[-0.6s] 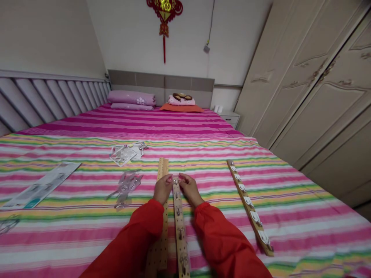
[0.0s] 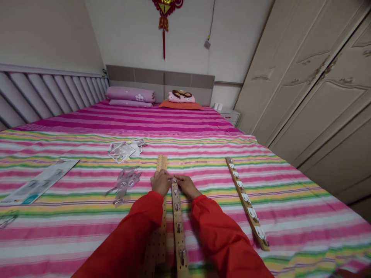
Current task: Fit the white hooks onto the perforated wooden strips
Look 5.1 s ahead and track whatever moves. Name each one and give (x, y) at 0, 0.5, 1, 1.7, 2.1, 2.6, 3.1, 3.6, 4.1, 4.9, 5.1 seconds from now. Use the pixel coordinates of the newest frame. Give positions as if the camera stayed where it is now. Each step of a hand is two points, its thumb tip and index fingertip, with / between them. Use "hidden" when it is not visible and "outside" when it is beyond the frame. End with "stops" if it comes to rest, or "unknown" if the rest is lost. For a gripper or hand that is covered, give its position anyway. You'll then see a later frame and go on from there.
perforated wooden strip with clear hooks: (178, 218) (178, 218) (177, 218) (179, 241) (179, 245) (196, 236) (212, 227) (238, 205) stops
clear adhesive hook: (174, 181) (174, 180) (174, 178) (221, 160) stops
left hand: (173, 179)/(174, 179) (173, 181)/(172, 180) (169, 181)/(172, 175) (140, 214)/(145, 208) (137, 214)/(142, 208) (137, 215)/(141, 209) (138, 214)/(141, 208) (139, 215)/(140, 208) (139, 215)/(141, 208) (138, 215)/(141, 210) (138, 216)/(140, 212)
right hand: (173, 179)/(172, 176) (174, 181)/(173, 176) (178, 181)/(177, 175) (204, 249)/(199, 245) outside unknown

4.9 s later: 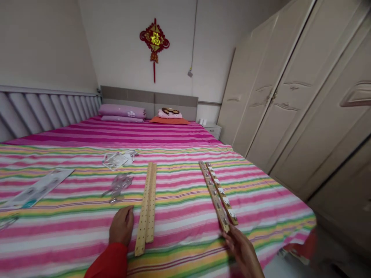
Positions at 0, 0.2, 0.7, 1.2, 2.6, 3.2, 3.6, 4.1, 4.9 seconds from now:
perforated wooden strip: (152, 199) (152, 199) (151, 200) (159, 201) (163, 204) stops
clear adhesive hook: hidden hidden hidden hidden (115, 210) (143, 233) (155, 251) (163, 243) (165, 239)
left hand: (131, 211)/(133, 208) (130, 212)/(133, 209) (131, 212)/(133, 209) (130, 213)/(133, 210) (114, 209)/(112, 214) (141, 236)/(142, 237) (148, 248)/(149, 254) (157, 236)/(158, 231) (164, 244)/(163, 239)
right hand: (228, 227)/(229, 225) (218, 233)/(219, 241) (153, 230)/(151, 245) (159, 233)/(160, 245) (175, 234)/(173, 242) (164, 227)/(163, 231) (159, 241)/(160, 239) (169, 248)/(169, 242) (169, 242)/(170, 239)

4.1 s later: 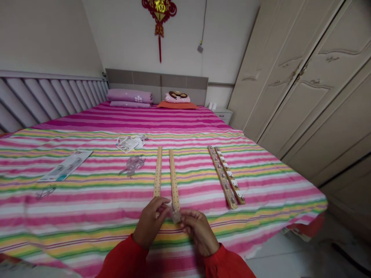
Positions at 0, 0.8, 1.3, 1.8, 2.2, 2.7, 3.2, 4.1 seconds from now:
clear adhesive hook: (175, 213) (177, 210) (176, 210) (177, 209) (176, 207) (179, 212) (176, 205) (176, 207)
left hand: (170, 207)/(170, 204) (176, 214)/(175, 210) (175, 215)/(174, 211) (173, 215)/(172, 205) (172, 213)/(172, 200) (177, 208)/(179, 210) (174, 200)/(173, 200) (170, 204)/(173, 200)

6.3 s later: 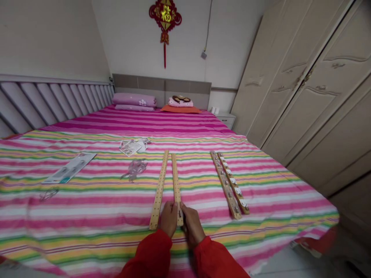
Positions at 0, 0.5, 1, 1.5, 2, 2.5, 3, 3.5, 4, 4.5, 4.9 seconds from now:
clear adhesive hook: hidden hidden hidden (132, 177) (148, 193) (170, 201) (180, 204) (177, 190) stops
left hand: (177, 201)/(176, 205) (174, 198)/(176, 202) (152, 188)/(154, 185) (130, 179)/(131, 178) (147, 189)/(145, 187) (168, 205)/(167, 201) (178, 209)/(176, 207) (178, 191)/(176, 192) (173, 194)/(174, 192) (173, 194)/(174, 192) (173, 194)/(176, 186)
right hand: (183, 199)/(181, 215) (181, 212)/(179, 219) (184, 212)/(181, 214) (189, 213)/(186, 213) (185, 205)/(183, 209) (179, 208)/(178, 207) (186, 200)/(186, 207) (182, 185)/(184, 185) (179, 187)/(180, 187) stops

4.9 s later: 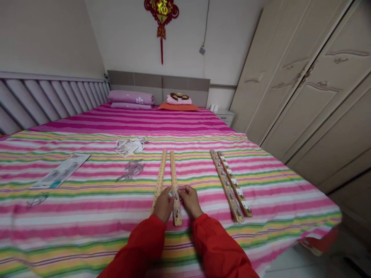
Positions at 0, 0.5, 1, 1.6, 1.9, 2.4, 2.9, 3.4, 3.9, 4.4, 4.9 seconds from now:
clear adhesive hook: hidden hidden hidden hidden hidden (132, 169) (140, 173) (148, 177) (143, 174) (167, 188) (176, 193)
left hand: (172, 197)/(174, 188) (176, 195)/(179, 194) (174, 197)/(177, 194) (142, 176)/(143, 171) (141, 173)/(136, 168) (142, 170)/(137, 174) unknown

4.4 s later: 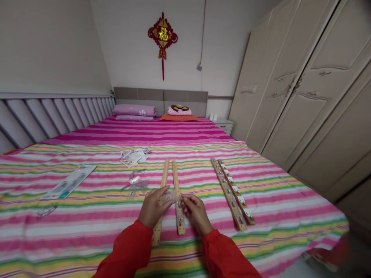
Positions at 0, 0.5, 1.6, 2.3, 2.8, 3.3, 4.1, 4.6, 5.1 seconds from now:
perforated wooden strip: (177, 193) (177, 193) (177, 193) (177, 193) (178, 194) (177, 194) (179, 207) stops
clear adhesive hook: (171, 196) (180, 200) (177, 189) (177, 191) (177, 191) (177, 192) (179, 204) stops
left hand: (171, 202)/(169, 187) (179, 198)/(182, 201) (175, 189)/(175, 190) (174, 190)/(175, 191) (175, 192)/(179, 188) (177, 190)/(179, 192) (176, 207)/(181, 202) (149, 191)/(146, 188) (135, 186)/(134, 188)
right hand: (184, 197)/(182, 197) (183, 198)/(181, 198) (179, 186)/(180, 186) (180, 188)/(179, 187) (180, 188)/(178, 184) (180, 191)/(174, 188) (182, 200)/(176, 196) (184, 198)/(182, 192) unknown

